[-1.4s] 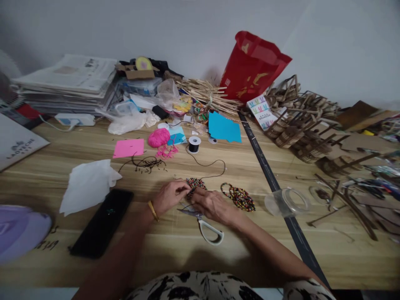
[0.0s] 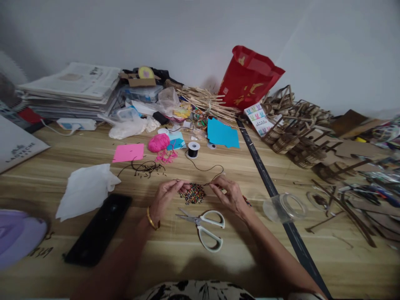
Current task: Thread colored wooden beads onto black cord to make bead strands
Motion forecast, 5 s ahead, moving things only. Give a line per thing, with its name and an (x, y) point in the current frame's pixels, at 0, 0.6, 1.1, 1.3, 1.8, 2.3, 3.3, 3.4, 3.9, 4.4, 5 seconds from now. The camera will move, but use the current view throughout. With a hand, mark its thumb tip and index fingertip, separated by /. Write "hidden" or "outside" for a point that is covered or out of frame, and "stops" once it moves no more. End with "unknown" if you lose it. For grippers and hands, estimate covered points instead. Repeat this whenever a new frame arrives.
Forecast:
left hand: (185, 182)/(190, 185) (196, 197)/(203, 195) (196, 197)/(198, 199) (196, 197)/(195, 200) (194, 198)/(193, 201) (186, 203)/(188, 205) (188, 201)/(189, 204) (187, 200)/(189, 203) (189, 197)/(190, 197) (194, 199)/(192, 197) (195, 199)/(192, 197)
right hand: (212, 187)/(209, 188) (197, 201)/(195, 191) (197, 200)/(197, 199) (197, 199)/(198, 201) (196, 201)/(196, 202) (197, 195)/(197, 198) stops

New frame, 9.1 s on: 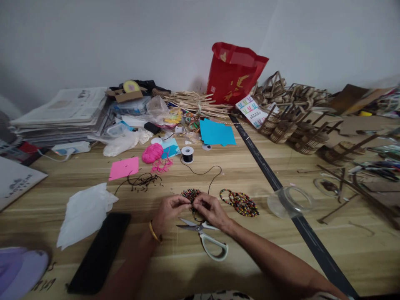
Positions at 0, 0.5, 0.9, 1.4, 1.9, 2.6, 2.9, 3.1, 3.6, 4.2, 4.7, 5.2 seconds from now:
left hand: (191, 206)/(190, 205) (190, 206)/(189, 203) (190, 206)/(190, 204) (191, 207)/(190, 205) (193, 209)/(190, 209) (193, 208)/(192, 212) (194, 207)/(191, 211) (191, 206)/(189, 209) (181, 203)/(184, 207) (185, 206)/(187, 210) (188, 206)/(186, 203) (189, 207)/(188, 205)
right hand: (194, 204)/(194, 208) (194, 206)/(196, 209) (194, 206)/(196, 210) (194, 206)/(196, 210) (194, 208)/(193, 207) (193, 217)/(193, 211) (194, 211)/(195, 210) (194, 209)/(195, 210) stops

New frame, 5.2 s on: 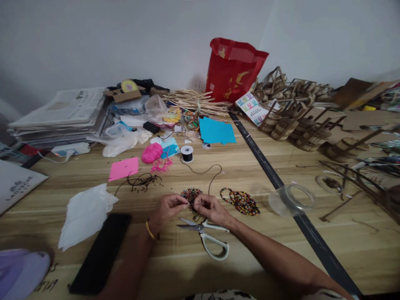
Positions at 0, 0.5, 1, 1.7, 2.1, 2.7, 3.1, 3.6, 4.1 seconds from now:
white-handled scissors: (204, 232) (204, 232) (204, 232) (204, 232) (204, 232) (204, 232) (204, 232) (200, 232) (203, 249)
right hand: (194, 207)/(197, 210) (194, 207)/(196, 210) (193, 208)/(196, 210) (193, 210)/(196, 211) (193, 208)/(194, 208) (192, 215)/(194, 212) (193, 219)/(195, 214) (202, 242)/(197, 227) (197, 221)/(194, 214)

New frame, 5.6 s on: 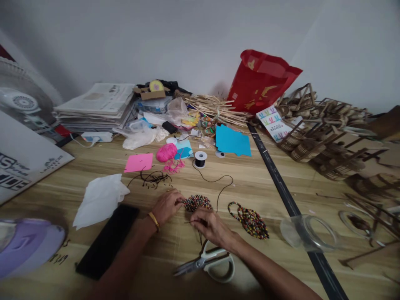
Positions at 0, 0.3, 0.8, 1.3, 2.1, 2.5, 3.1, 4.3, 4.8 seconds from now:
small wooden bead: hidden hidden hidden hidden (186, 202) (194, 208) (195, 210) stops
left hand: (181, 203)/(185, 203) (182, 203)/(186, 205) (179, 205)/(185, 206) (180, 203)/(183, 204) (185, 204)/(186, 204) (193, 211)/(192, 208) (194, 212)/(194, 209) stops
right hand: (193, 223)/(192, 227) (192, 224)/(190, 226) (191, 226)/(187, 225) (192, 226)/(191, 226) (196, 220)/(194, 223) (202, 213)/(200, 216) stops

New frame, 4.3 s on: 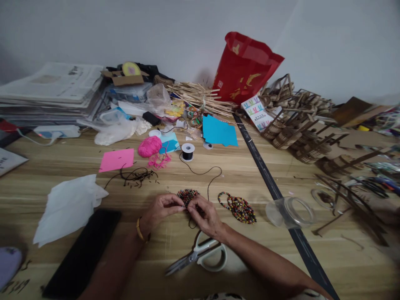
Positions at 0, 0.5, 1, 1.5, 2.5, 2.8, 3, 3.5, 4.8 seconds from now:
black smartphone: (84, 253) (84, 253) (84, 253) (84, 253) (84, 253) (84, 253) (84, 253) (94, 242) (91, 241)
left hand: (184, 209)/(183, 207) (184, 210)/(184, 208) (184, 211)/(182, 209) (184, 211)/(182, 212) (184, 209)/(181, 210) (183, 207)/(182, 209) (164, 209)/(165, 199) (104, 247)/(75, 236) (104, 241)/(71, 232)
right hand: (191, 209)/(189, 212) (190, 209)/(189, 213) (188, 213)/(188, 213) (187, 217)/(188, 217) (187, 213)/(186, 214) (189, 211)/(187, 214) (190, 212)/(188, 215) (189, 213)/(187, 216) (188, 215)/(187, 218)

